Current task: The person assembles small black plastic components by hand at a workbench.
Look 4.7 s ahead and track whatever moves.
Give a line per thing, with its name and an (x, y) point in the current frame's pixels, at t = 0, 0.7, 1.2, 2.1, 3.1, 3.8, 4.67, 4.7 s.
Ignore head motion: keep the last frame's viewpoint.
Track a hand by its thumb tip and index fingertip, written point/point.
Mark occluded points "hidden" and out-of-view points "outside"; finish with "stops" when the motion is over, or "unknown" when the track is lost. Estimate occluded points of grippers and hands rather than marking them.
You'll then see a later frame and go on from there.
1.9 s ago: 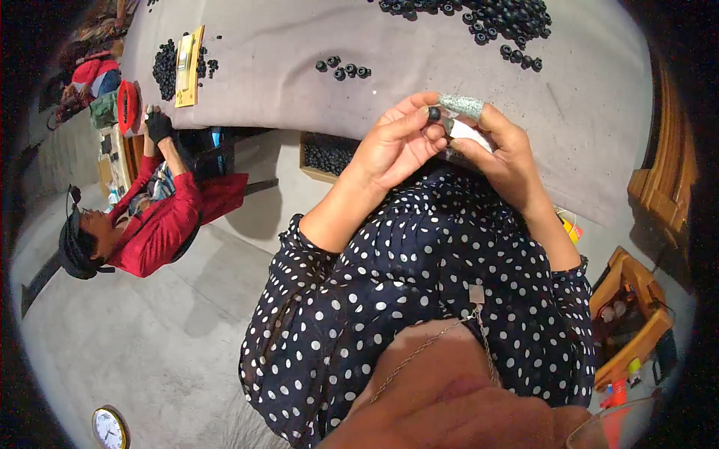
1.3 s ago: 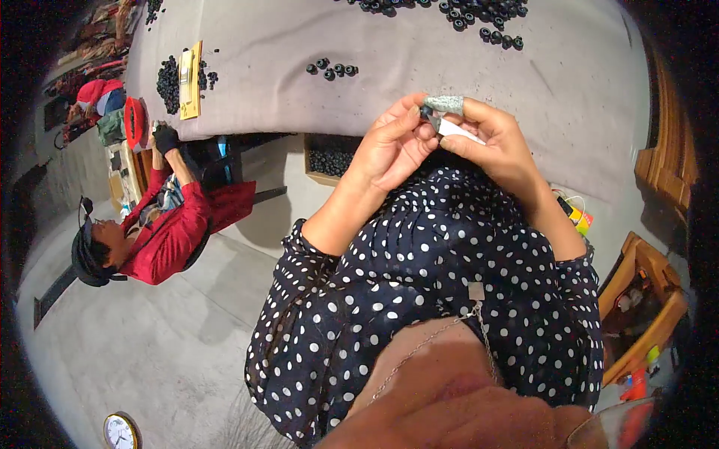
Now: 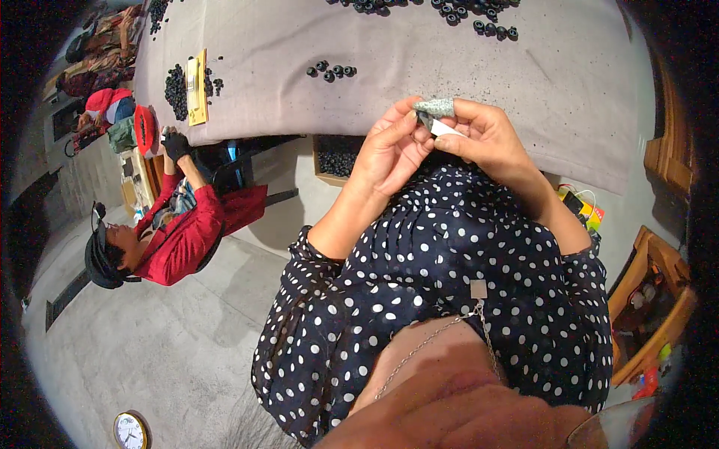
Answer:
left hand: (409, 114)/(419, 101) (415, 127)/(408, 100) (408, 121)/(414, 97) (411, 123)/(420, 103) (414, 122)/(424, 100) (413, 127)/(426, 103) stops
right hand: (441, 140)/(423, 117) (444, 145)/(424, 121) (440, 150)/(421, 120) (443, 145)/(424, 125) (444, 149)/(427, 129) (444, 147)/(428, 133) (448, 156)/(431, 133) (448, 156)/(431, 133)

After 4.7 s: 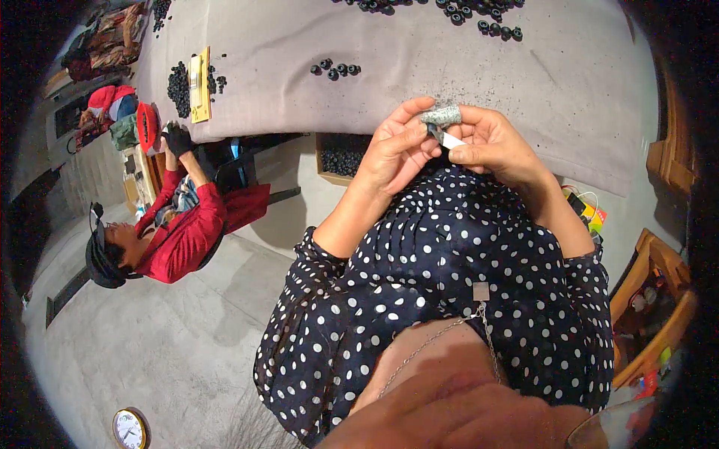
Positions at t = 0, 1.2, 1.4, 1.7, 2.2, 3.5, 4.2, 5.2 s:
small white-handled blade: (449, 139) (449, 136) (449, 135) (447, 142) (447, 140) (445, 149) (454, 130) (470, 118)
black plastic ring: (433, 129) (426, 124) (425, 121) (426, 123) (429, 128) (423, 136) (397, 106) hidden
left hand: (420, 128)/(431, 99) (414, 120)/(429, 103) (411, 120)/(427, 106) (414, 119)/(426, 104) (421, 128)/(424, 104) (410, 132)/(422, 110) (391, 109)/(391, 94) (467, 36)/(471, 28)
right hand: (453, 155)/(436, 132) (450, 148)/(429, 120) (450, 149)/(428, 119) (447, 155)/(426, 123) (447, 151)/(433, 136) (445, 164)/(429, 137) (452, 144)/(437, 124) (469, 128)/(454, 109)

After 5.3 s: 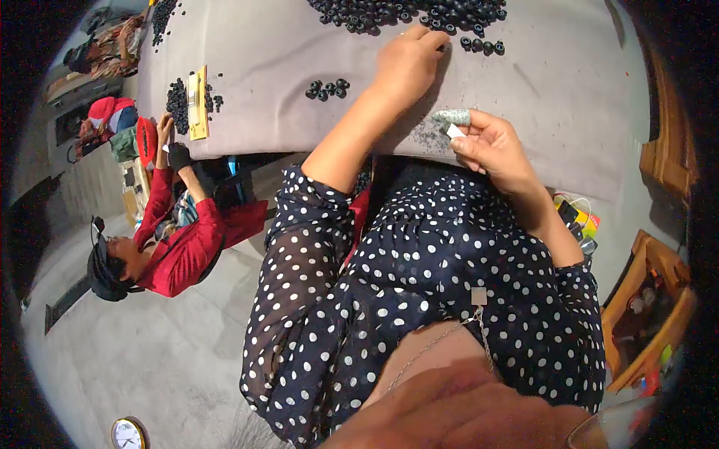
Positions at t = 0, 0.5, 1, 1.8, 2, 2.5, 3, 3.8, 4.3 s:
small white-handled blade: (454, 131) (441, 137) (443, 141) (439, 136) (441, 137) (442, 147) (443, 145) (442, 139) (439, 146)
black plastic ring: (442, 47) (422, 115) (423, 126) stops
left hand: (441, 55)/(447, 46) (412, 112)/(420, 104) (412, 121)/(424, 112) (409, 126)/(425, 115) (411, 125)/(427, 114) (413, 125)/(427, 112) stops
right hand: (453, 141)/(441, 125) (437, 144)/(429, 119) (439, 148)/(427, 127) (438, 147)/(424, 131) (441, 148)/(427, 129) (441, 158)/(424, 131) stops

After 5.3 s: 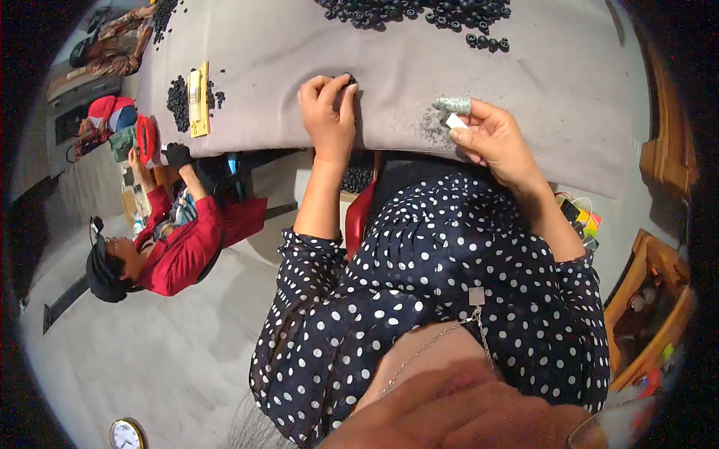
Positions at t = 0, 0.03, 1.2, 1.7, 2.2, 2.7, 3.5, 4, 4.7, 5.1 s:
small white-handled blade: (454, 121) (456, 122) (458, 120) (443, 136) (447, 134) (449, 130) (446, 141) (446, 144) stops
black plastic ring: (351, 81) (351, 79) (362, 89) stops
black plastic ring: (472, 39) (472, 39) (438, 98) (424, 119) (430, 123) (422, 124) (429, 128) stops
left hand: (352, 87)/(349, 78) (356, 83)/(354, 72) (430, 96)/(434, 81) (414, 109)/(426, 100) (420, 110)/(433, 103) (411, 118)/(423, 110) (415, 120)/(428, 111) stops
right hand: (451, 132)/(440, 112) (453, 131)/(442, 111) (460, 128)/(452, 97) (441, 147)/(430, 123) (438, 143)/(431, 122) (443, 139)/(435, 121) (443, 149)/(432, 132) (445, 152)/(430, 133) stops

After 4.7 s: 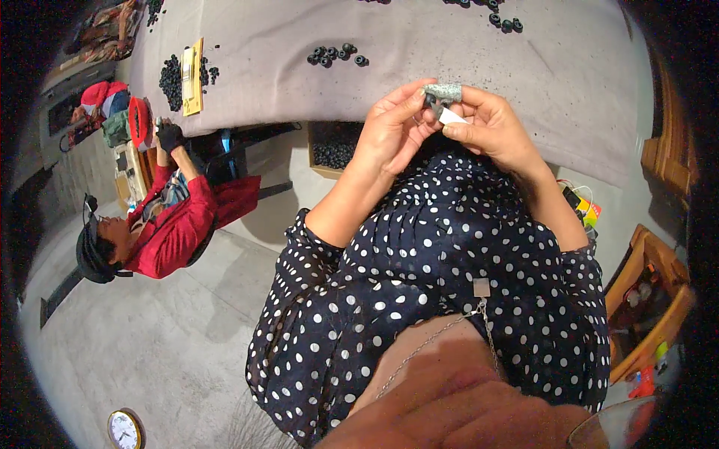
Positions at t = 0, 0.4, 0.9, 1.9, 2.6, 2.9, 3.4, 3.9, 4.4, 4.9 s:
small white-handled blade: (449, 117) (450, 118) (453, 110) (450, 112) (444, 119) (440, 116) (444, 107) (493, 92) (506, 79) (504, 73)
black plastic ring: (430, 100) (431, 103) (436, 105) (435, 104) (429, 104) (428, 102) (429, 99) (412, 85) (396, 73) (379, 62)
left hand: (417, 93)/(430, 84) (418, 95)/(433, 86) (423, 97)/(439, 88) (421, 96)/(437, 87) (417, 99)/(431, 87) (414, 96)/(429, 87) (415, 93)/(426, 83) (385, 50)/(388, 36) (491, 30)/(492, 19) (467, 29)/(467, 24)
right hand: (447, 124)/(433, 109) (449, 125)/(434, 109) (453, 121)/(436, 108) (447, 119)/(438, 109) (443, 128)/(431, 113) (440, 123)/(426, 104) (443, 115)/(429, 100) (488, 100)/(478, 79) (503, 86)/(494, 64) (498, 84)/(491, 68)

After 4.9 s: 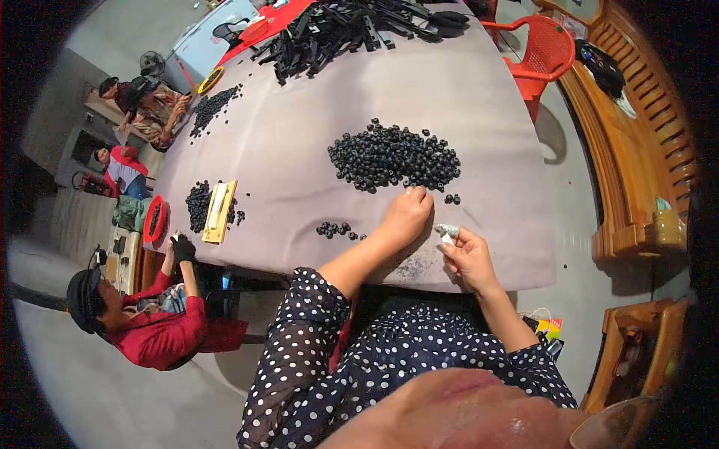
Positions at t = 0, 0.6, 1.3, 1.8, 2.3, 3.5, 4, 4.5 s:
small white-handled blade: (446, 238) (432, 241) (417, 256) (413, 270) (414, 276) (412, 278) (411, 272) (437, 255)
black plastic ring: hidden (423, 234) (406, 252) (399, 262) (401, 268) (400, 267) (399, 273) (381, 261)
left hand: (424, 209)/(424, 205) (417, 231)/(423, 226) (401, 251)/(407, 242) (395, 261)/(405, 251) (392, 267)/(406, 253) (392, 265)/(406, 254) (390, 270)/(399, 257) (365, 232)/(366, 225)
right hand: (442, 247)/(438, 236) (432, 248)/(427, 239) (416, 261)/(410, 244) (415, 277)/(402, 259) (413, 282)/(403, 265) (411, 283)/(400, 267) (411, 278)/(402, 268) (436, 259)/(431, 255)

